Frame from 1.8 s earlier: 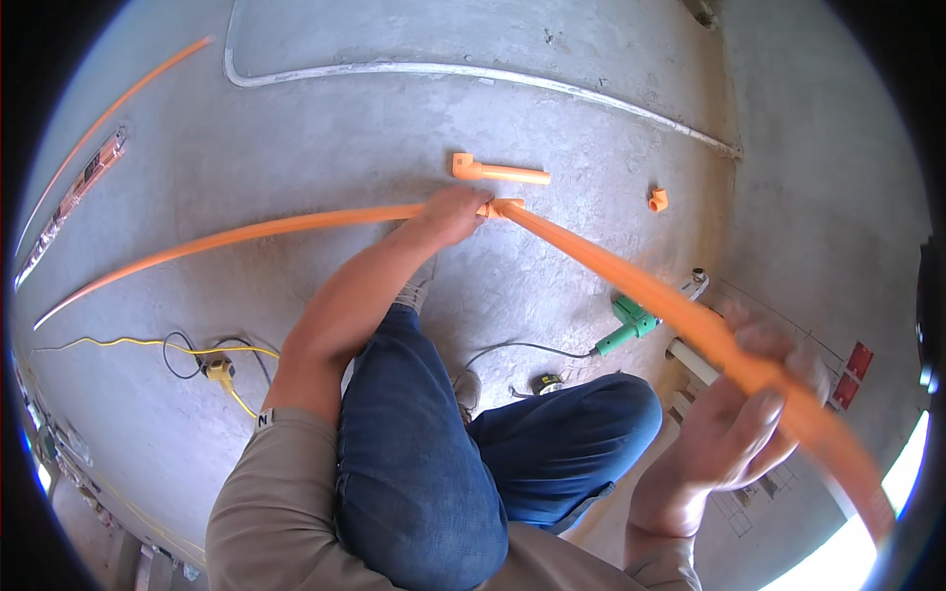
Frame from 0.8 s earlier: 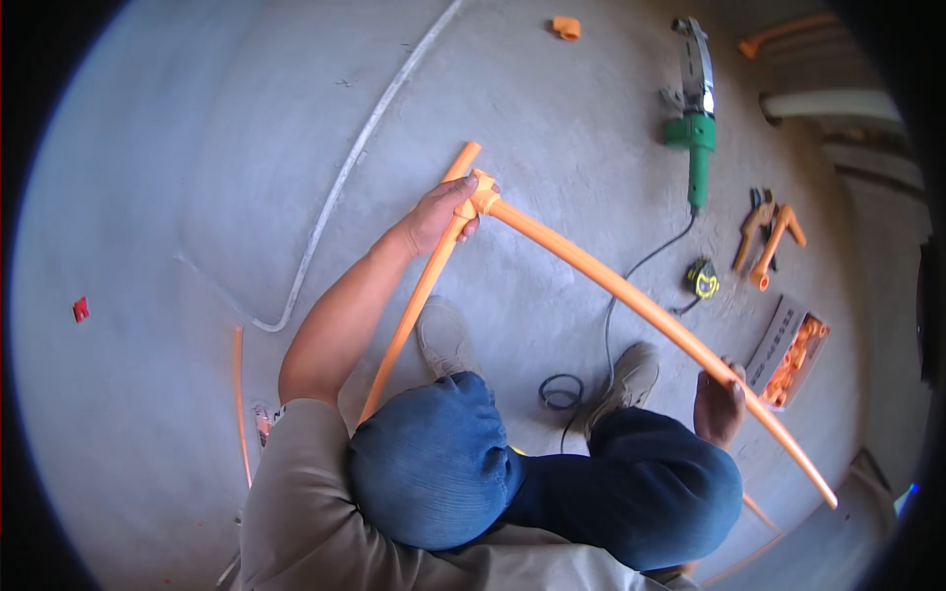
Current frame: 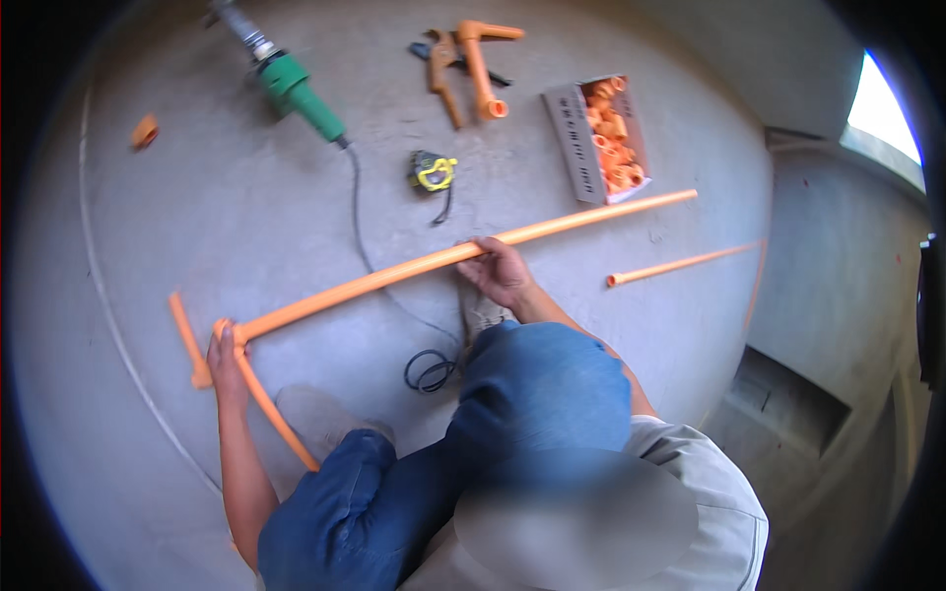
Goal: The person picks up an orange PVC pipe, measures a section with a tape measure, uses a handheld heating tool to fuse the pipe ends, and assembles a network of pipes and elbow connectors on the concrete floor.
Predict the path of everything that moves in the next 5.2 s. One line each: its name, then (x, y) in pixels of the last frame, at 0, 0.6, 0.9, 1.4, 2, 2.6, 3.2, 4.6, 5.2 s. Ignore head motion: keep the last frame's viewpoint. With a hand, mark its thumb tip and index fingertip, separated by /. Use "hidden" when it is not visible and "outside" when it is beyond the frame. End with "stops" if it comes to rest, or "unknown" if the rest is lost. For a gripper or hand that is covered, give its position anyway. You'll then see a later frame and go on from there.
left hand: (227, 324)/(234, 317) (227, 316)/(236, 315) (227, 309)/(227, 312) (235, 317)/(231, 325) (244, 321)/(233, 329) (236, 323)/(227, 322) (234, 322)/(225, 319) (233, 335)/(219, 327) (229, 341)/(211, 334)
right hand: (480, 234)/(471, 237) (444, 258)/(448, 261) (432, 254)/(430, 233) (425, 257)/(411, 240) (402, 265)/(387, 254) (388, 271)/(385, 262) (421, 256)/(411, 243) (430, 256)/(419, 231) (413, 258)/(406, 237)

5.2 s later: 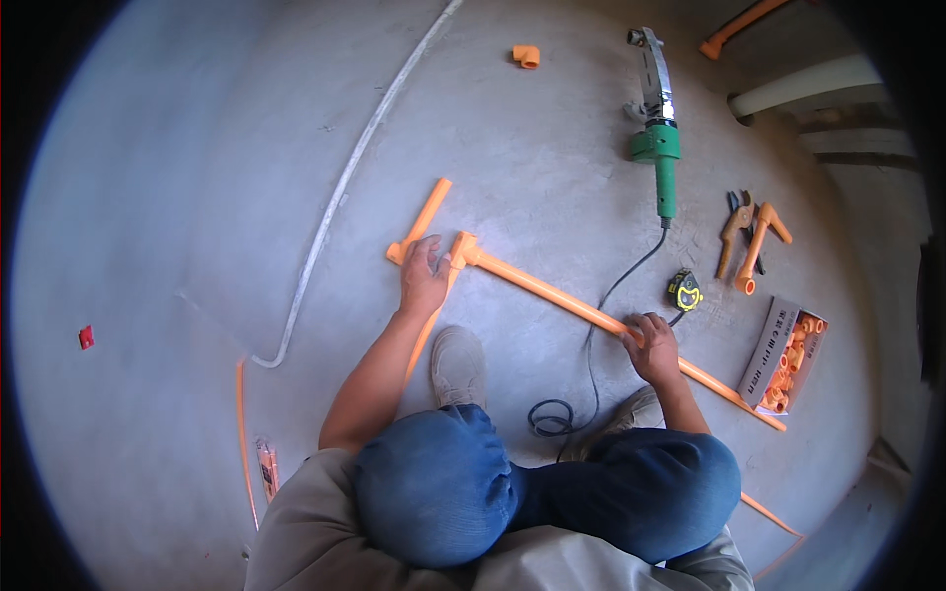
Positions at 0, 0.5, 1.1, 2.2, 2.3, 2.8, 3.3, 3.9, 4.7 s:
left hand: (447, 252)/(439, 232) (463, 249)/(455, 229) (474, 263)/(458, 227) (470, 262)/(457, 227) (469, 262)/(458, 226) (463, 271)/(457, 241) (467, 263)/(457, 233) stops

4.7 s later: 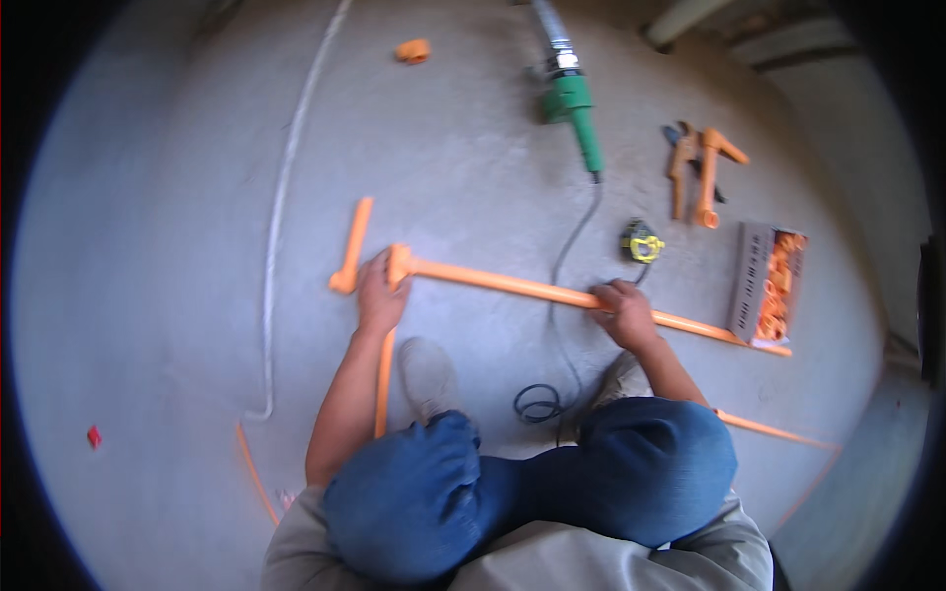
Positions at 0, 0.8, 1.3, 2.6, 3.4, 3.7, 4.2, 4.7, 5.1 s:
long orange pipe assembly with tee joint: (466, 275) (468, 274) (485, 280) (496, 286) stops
left hand: (403, 276)/(391, 244) (414, 261)/(407, 241) (396, 264)/(387, 245) (488, 300)/(492, 285) (486, 298)/(491, 284) (510, 321)/(515, 307) (513, 327)/(520, 313) stops
right hand: (597, 311)/(598, 290) (606, 311)/(605, 294) (593, 311)/(597, 295) (633, 270)/(634, 257) (618, 273)/(620, 258) stops

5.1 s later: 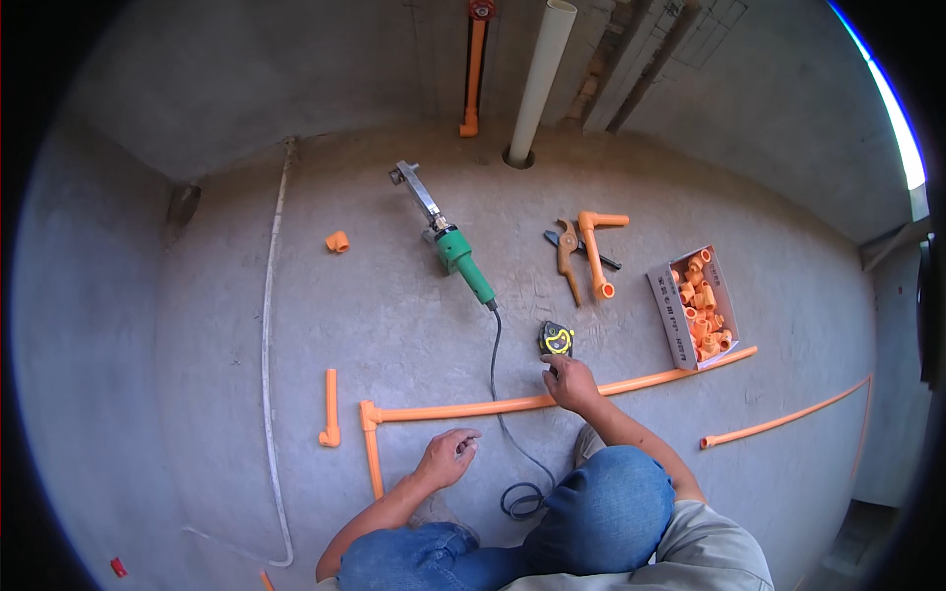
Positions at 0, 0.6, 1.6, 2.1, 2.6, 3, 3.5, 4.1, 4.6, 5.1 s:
short orange pipe assembly with two elbows: (591, 244) (591, 244) (591, 244) (591, 244) (580, 233) (604, 248) (561, 171) (330, 259) (329, 288) (346, 270)
green pipe heating tool: (452, 247) (452, 247) (452, 247) (452, 247) (452, 247) (452, 247) (452, 247) (452, 247) (458, 271) (464, 276)
left hand: (474, 442)/(477, 431) (475, 443)/(477, 430) (470, 443)/(473, 429) (468, 414)/(472, 404) (414, 493)/(412, 486) (379, 496)/(380, 490) (478, 289)/(470, 274) (302, 261)/(330, 245) (293, 283)/(322, 269) (314, 263)/(342, 253)
right hand: (546, 370)/(545, 356) (547, 371)/(545, 357) (551, 369)/(550, 357) (602, 301)/(603, 286) (574, 240)/(586, 245) (594, 261)/(602, 261) (563, 226)/(566, 211) (481, 294)/(494, 279) (459, 309)/(468, 312) (458, 319)/(472, 320)

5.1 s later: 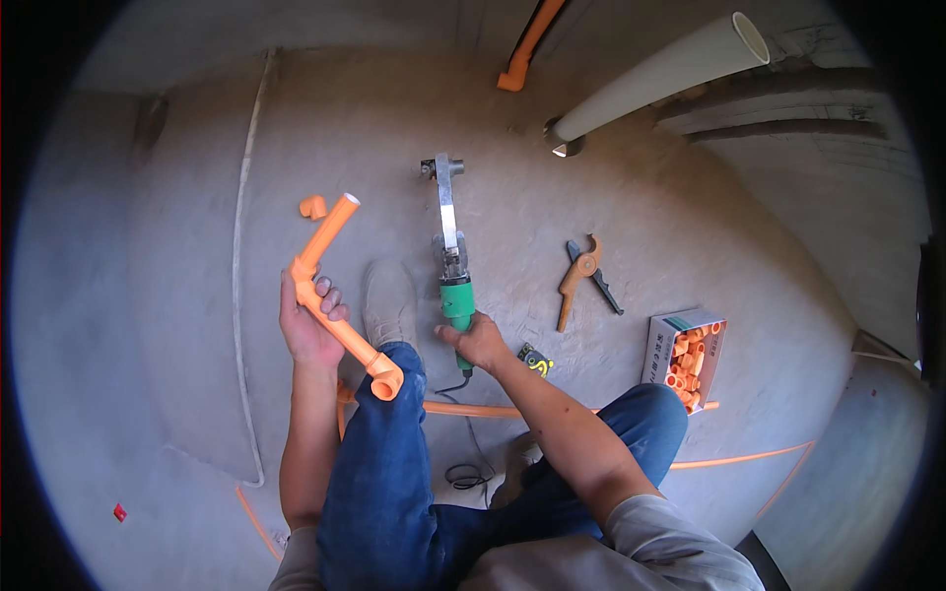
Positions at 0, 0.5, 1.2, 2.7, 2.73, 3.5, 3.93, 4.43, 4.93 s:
short orange pipe assembly with two elbows: (318, 304) (322, 310) hidden (283, 475) (273, 475) (441, 405) (535, 392) (705, 331) (625, 351)
left hand: (282, 272)/(315, 260) (287, 269)/(318, 259) (430, 440)/(426, 429) (364, 429)/(354, 426) (358, 423)/(348, 425) (370, 290)/(411, 266) (472, 295)/(489, 286) (486, 306)/(481, 273) (460, 308)/(456, 282)
right hand: (441, 323)/(456, 316) (445, 342)/(451, 348) (452, 345)/(460, 352) (469, 362)/(489, 332) (474, 365)/(492, 332) (497, 390)/(509, 330) (481, 404)/(490, 376) (668, 343)/(679, 331) (596, 362)/(603, 357)

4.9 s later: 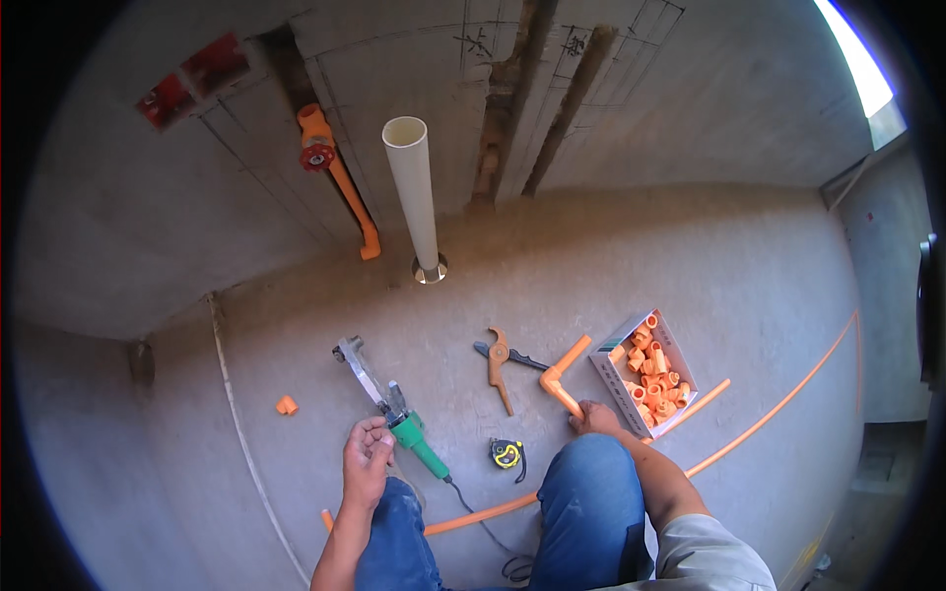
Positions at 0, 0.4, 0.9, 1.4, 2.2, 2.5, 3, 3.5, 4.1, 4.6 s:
short orange pipe assembly with two elbows: (563, 396) (568, 382) (567, 388) (589, 345) stops
left hand: (388, 433)/(382, 416) (373, 425)/(369, 411) (374, 432)/(370, 417) (370, 433)/(366, 417) (342, 565)/(363, 562) (325, 572)/(346, 572) (315, 571)/(340, 575) (296, 560)/(323, 567) outside outside
right hand: (570, 417)/(576, 409) (573, 404)/(582, 399) (570, 410)/(580, 401) (578, 392)/(582, 379) (577, 402)/(581, 382) (568, 397)/(569, 379) (571, 395)/(573, 380) (576, 399)/(576, 383) (558, 409)/(556, 393) (555, 404)/(555, 390)

